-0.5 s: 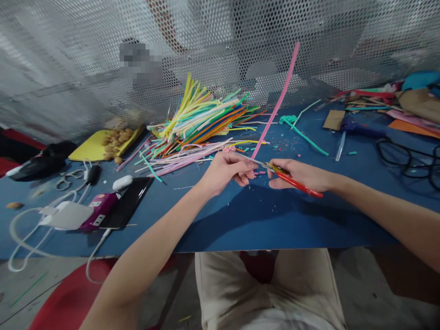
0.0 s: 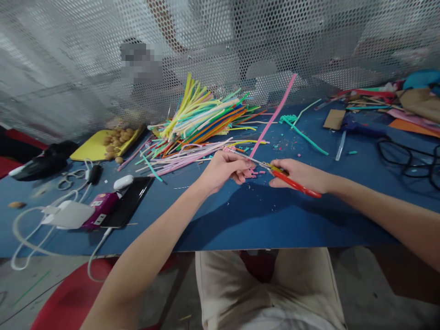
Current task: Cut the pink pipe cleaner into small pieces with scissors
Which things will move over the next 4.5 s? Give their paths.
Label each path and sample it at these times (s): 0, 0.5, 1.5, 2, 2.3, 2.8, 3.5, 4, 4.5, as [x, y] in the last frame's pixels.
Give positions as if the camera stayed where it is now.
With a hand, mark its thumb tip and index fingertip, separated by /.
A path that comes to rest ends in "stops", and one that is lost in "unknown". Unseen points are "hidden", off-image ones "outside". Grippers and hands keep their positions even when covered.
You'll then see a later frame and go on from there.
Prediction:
red and yellow handled scissors: [273, 170] [272, 170] [279, 149] [286, 142] [287, 143] [289, 139] [296, 132] [292, 134] [291, 135]
long pink pipe cleaner: [276, 114] [266, 123] [256, 149] [256, 149] [256, 147] [258, 128] [290, 128] [286, 132] [287, 134]
left hand: [252, 166]/[253, 168] [250, 166]/[252, 168] [241, 164]/[243, 162] [250, 164]/[243, 167] [250, 166]/[243, 169] [243, 152]/[241, 158] [247, 161]/[247, 163] [238, 162]/[236, 163] [260, 166]/[259, 170]
right hand: [268, 187]/[275, 179] [274, 184]/[279, 179] [268, 165]/[279, 163] [273, 157]/[288, 166] [274, 156]/[288, 168] [274, 151]/[281, 158] [275, 151]/[287, 150] [274, 153]/[284, 151] [270, 157]/[281, 154]

